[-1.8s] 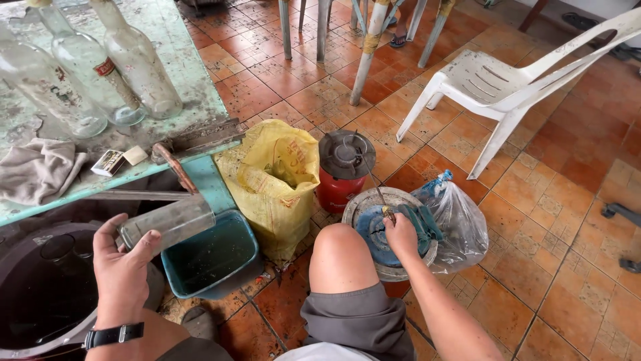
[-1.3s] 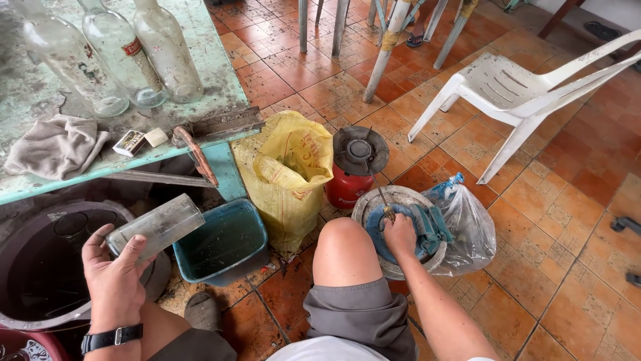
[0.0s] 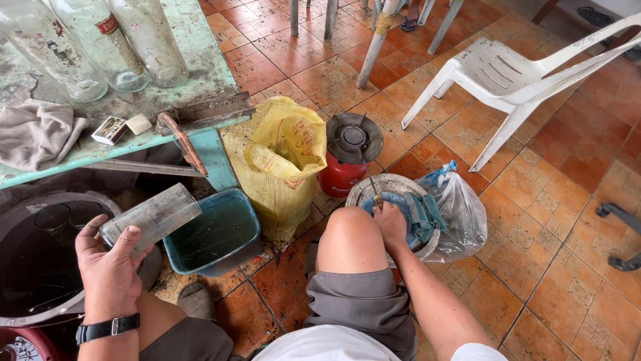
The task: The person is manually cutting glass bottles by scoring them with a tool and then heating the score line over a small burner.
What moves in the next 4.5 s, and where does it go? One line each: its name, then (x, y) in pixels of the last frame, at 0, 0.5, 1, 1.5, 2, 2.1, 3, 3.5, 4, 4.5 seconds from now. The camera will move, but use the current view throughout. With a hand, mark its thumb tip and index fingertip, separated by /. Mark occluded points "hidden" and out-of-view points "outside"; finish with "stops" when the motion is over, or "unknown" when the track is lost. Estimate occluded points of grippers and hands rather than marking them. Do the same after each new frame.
cut glass bottle bottom: (151, 219) (150, 220) (142, 211) outside (1, 280) (9, 271) (52, 262) (73, 258) stops
left hand: (132, 227)/(104, 218) (131, 228)/(101, 219) (111, 227)/(86, 222) outside (5, 294)/outside (13, 283)/outside outside outside outside outside
right hand: (376, 207)/(381, 213) (373, 209)/(386, 204) (343, 173)/(346, 157) (284, 228)/(282, 221) (285, 234)/(283, 227) (285, 236)/(284, 227) (279, 243)/(279, 236) (247, 270)/(245, 263) (255, 256)/(254, 249) (257, 251)/(259, 245)

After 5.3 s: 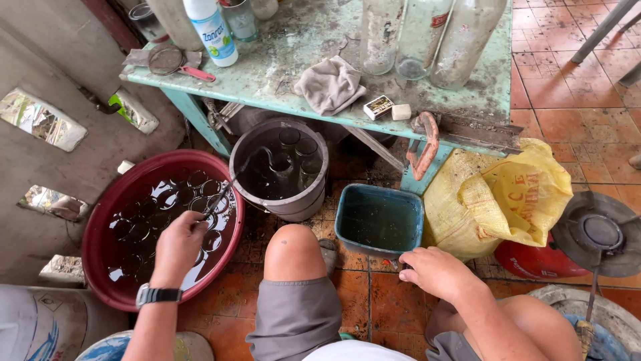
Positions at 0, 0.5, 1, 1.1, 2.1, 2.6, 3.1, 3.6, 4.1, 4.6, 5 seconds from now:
cut glass bottle bottom: (280, 164) (280, 164) (273, 170) (272, 170) (260, 168) hidden hidden hidden (275, 173) (283, 178) hidden
black wire hook: (230, 183) (255, 176) (257, 181) (257, 181) (253, 174) (251, 170) (257, 172) (256, 182) (255, 177) hidden hidden
left hand: (204, 224)/(204, 221) (235, 203)/(240, 190) (244, 194)/(249, 197) (245, 192)/(249, 195) (246, 198)/(249, 200) (245, 192)/(245, 194) (247, 196)/(251, 193) (238, 195)/(243, 194) (234, 186)/(242, 188) (235, 188)/(244, 193) (239, 186)/(244, 188)

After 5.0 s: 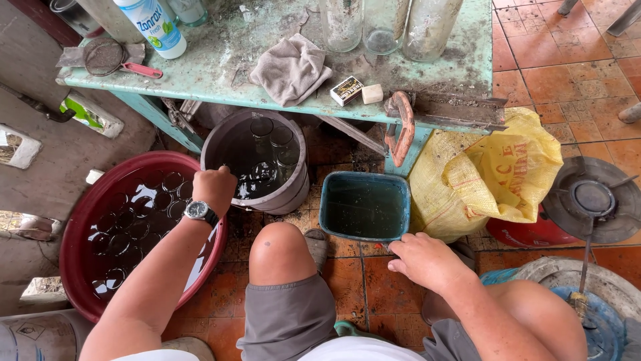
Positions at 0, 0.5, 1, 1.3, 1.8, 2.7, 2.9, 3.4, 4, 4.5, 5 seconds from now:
cut glass bottle bottom: hidden hidden hidden hidden hidden hidden hidden hidden (235, 157) (231, 144) (228, 152)
black wire hook: hidden hidden (242, 200) (243, 196) (245, 191) (226, 166) (224, 164) (221, 138) (218, 180) (221, 160) hidden
left hand: (215, 187)/(222, 188) (238, 202)/(238, 209) (227, 202)/(230, 200) (231, 202)/(236, 200) (234, 218)/(238, 211) (205, 158)/(204, 164) (198, 152)/(198, 158) (184, 145)/(188, 151) (194, 187)/(199, 190) (205, 172)/(205, 174) (214, 169)/(215, 173)

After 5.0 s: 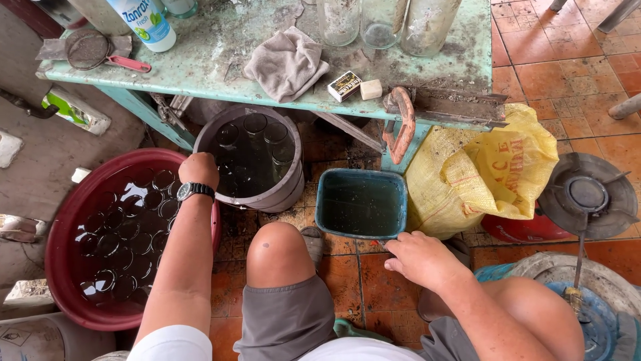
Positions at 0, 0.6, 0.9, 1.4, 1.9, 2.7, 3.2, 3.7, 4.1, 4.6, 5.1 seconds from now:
black wire hook: hidden hidden hidden hidden (223, 176) (211, 155) (212, 152) (206, 172) (189, 174) (226, 57) (237, 43)
left hand: (206, 168)/(207, 171) (199, 183)/(202, 185) (206, 191)/(209, 192) (242, 190)/(245, 195) (209, 195)/(209, 199) (191, 181)/(193, 174) (190, 183)/(192, 177) (186, 218)/(187, 206) (167, 243)/(164, 232) (190, 108)/(191, 98) (280, 19)/outside

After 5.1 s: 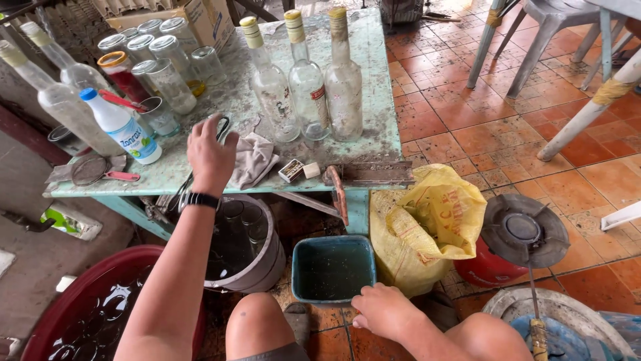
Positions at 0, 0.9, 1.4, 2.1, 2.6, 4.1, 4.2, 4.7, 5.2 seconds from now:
clear glass bottle with torn label: (273, 95) (254, 98) (321, 314) (363, 314) (354, 328) (359, 312) (362, 311) (360, 311) (347, 312)
yellow bottle cap: (248, 23) outside (336, 254) (366, 289) (376, 288) (373, 282) (378, 283) (378, 281) (368, 289)
left hand: (234, 132)/(219, 112) (241, 43)/(229, 46) (344, 283)/(329, 278) (378, 303)/(362, 290) (378, 310)/(365, 296) (378, 304)/(366, 292) (379, 305)/(367, 292) (375, 306)/(364, 291) (369, 312)/(356, 296)
right hand: (356, 322)/(364, 313) (358, 319)/(367, 314) (368, 265)/(362, 258) (360, 273)/(377, 274) (374, 279)/(376, 274) (371, 290)/(373, 269) (374, 280)/(384, 280) (376, 282)/(381, 273) (367, 290)/(369, 277)

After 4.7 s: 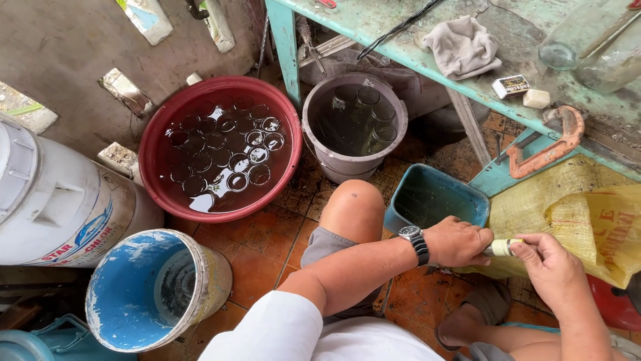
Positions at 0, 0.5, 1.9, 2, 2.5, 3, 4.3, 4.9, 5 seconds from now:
clear glass bottle with torn label: (453, 257) (452, 251) hidden hidden hidden (467, 256) outside (638, 128) (635, 129)
yellow bottle cap: (515, 247) (510, 248) outside outside hidden hidden hidden hidden hidden
right hand: (514, 246)/(518, 242) (510, 249)/(514, 238) outside outside outside outside (460, 254)/(469, 253) (470, 260)/(477, 259) (472, 262)/(479, 262)

